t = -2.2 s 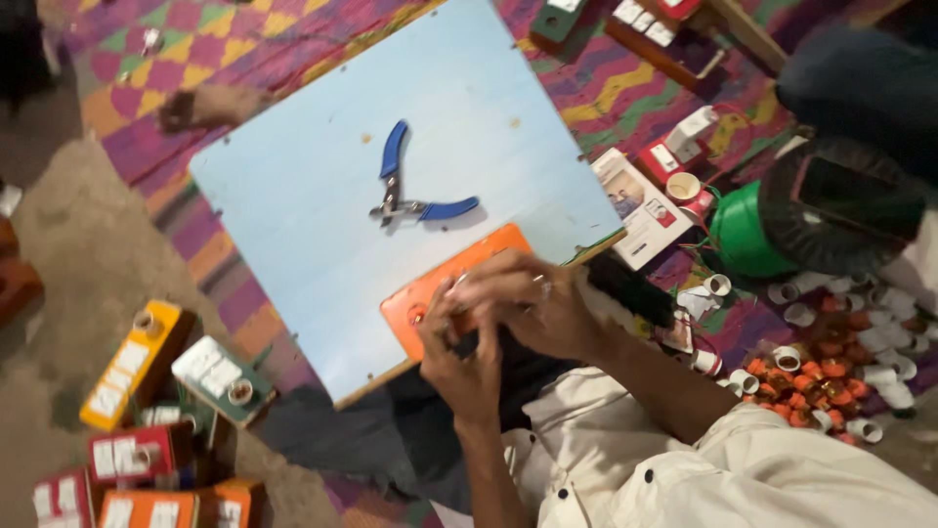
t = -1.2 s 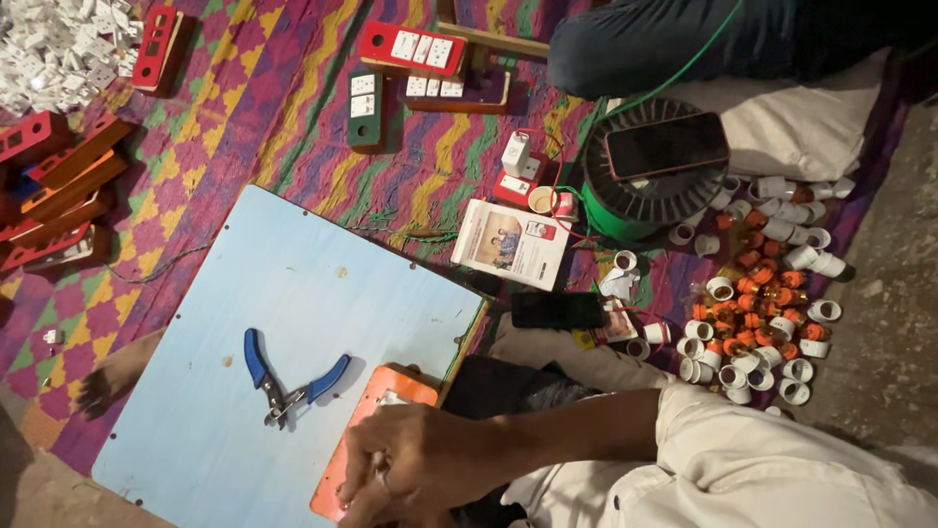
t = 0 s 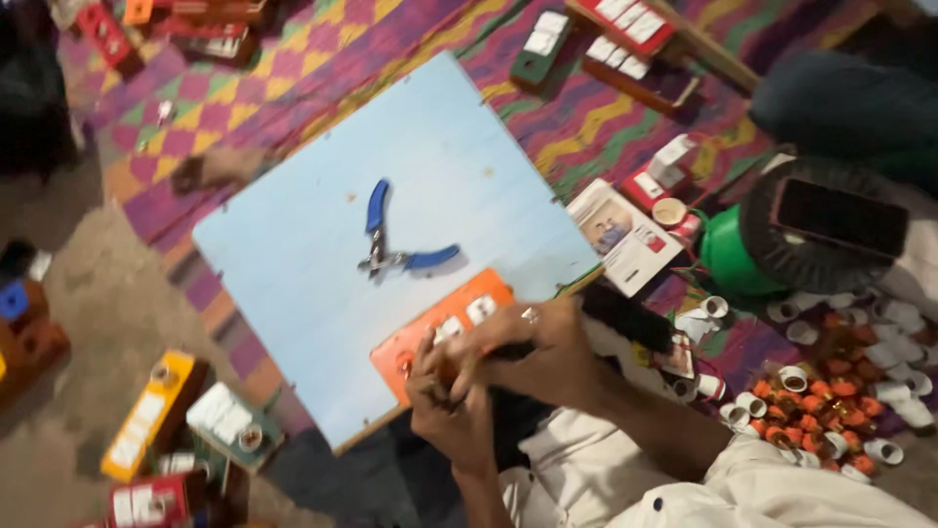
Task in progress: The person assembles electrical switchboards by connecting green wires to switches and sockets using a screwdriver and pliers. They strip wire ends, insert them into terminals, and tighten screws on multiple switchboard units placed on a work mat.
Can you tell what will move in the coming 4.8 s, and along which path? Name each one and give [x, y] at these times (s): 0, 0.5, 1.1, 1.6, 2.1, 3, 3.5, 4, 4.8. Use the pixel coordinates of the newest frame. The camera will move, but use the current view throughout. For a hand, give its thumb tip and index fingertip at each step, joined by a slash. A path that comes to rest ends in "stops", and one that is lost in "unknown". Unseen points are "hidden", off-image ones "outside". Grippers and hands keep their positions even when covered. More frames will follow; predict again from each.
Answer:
left hand: [467, 349]/[436, 353] [448, 351]/[427, 391] [451, 370]/[407, 360] [394, 408]/[394, 388] [445, 389]/[424, 372] [447, 383]/[425, 364] [457, 366]/[428, 364] [459, 361]/[431, 355] [456, 362]/[443, 361]
right hand: [466, 370]/[458, 340] [453, 337]/[443, 326] [411, 405]/[383, 405] [428, 380]/[403, 392] [438, 401]/[409, 401] [446, 374]/[420, 381] [437, 381]/[409, 379] [426, 400]/[396, 392] [443, 395]/[412, 375]

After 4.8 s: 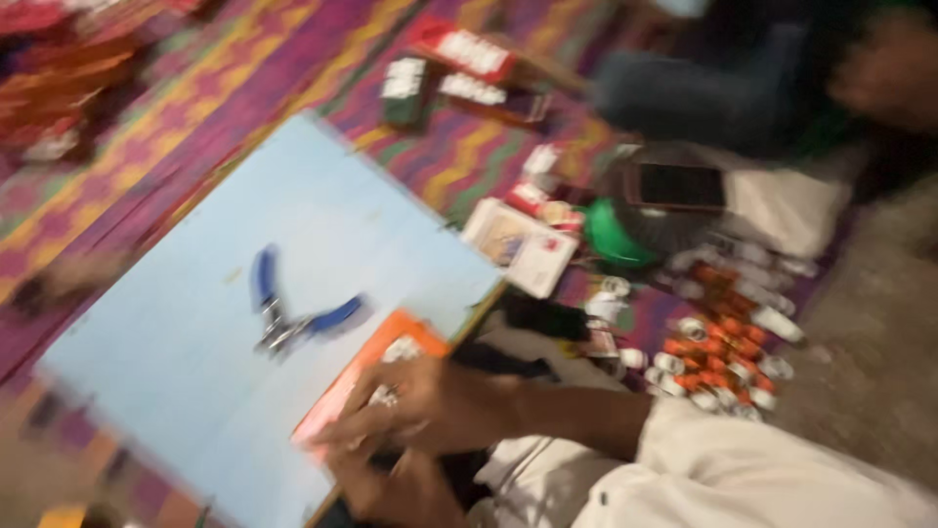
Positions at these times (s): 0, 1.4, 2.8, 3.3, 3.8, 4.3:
blue-handled pliers: [281, 326] hidden [403, 437] [426, 445] [411, 401] [416, 389]
short green wire: hidden hidden [348, 429] [374, 481] [355, 425] [382, 392]
left hand: [393, 413]/[378, 416] [378, 376]/[360, 373] [340, 463]/[325, 468] [396, 473]/[380, 503] [346, 441]/[339, 462] [374, 395]/[370, 405]
right hand: [382, 452]/[342, 443] [330, 280]/[298, 221] [404, 455]/[408, 444] [438, 458]/[428, 438] [420, 413]/[405, 369] [430, 413]/[386, 352]

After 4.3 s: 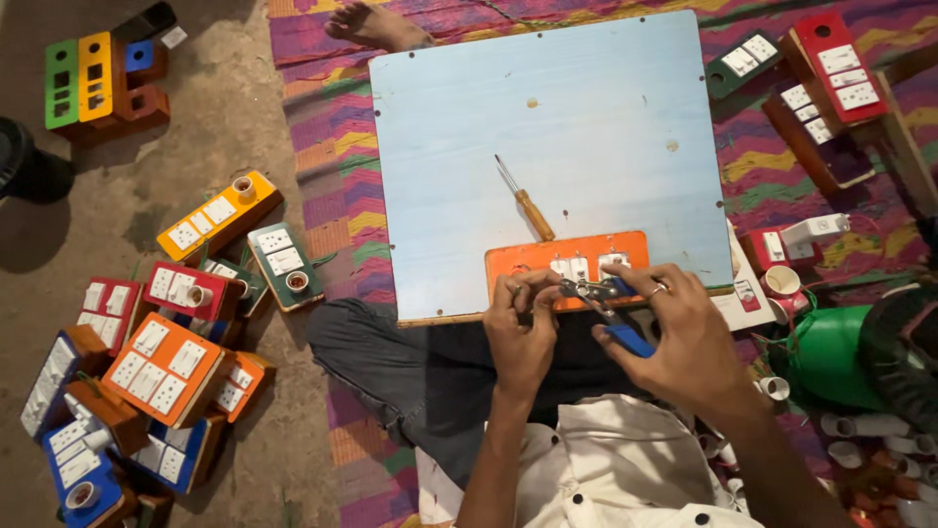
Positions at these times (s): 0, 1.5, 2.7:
blue-handled pliers: [613, 308] [540, 148] [540, 148]
yellow-handled screwdriver: [526, 201] [502, 240] hidden
short green wire: [560, 287] [519, 283] hidden
left hand: [551, 284]/[544, 288] [525, 284]/[504, 290] [522, 288]/[498, 301]
right hand: [596, 336]/[609, 261] [522, 231]/[536, 227] [527, 289]/[525, 275]

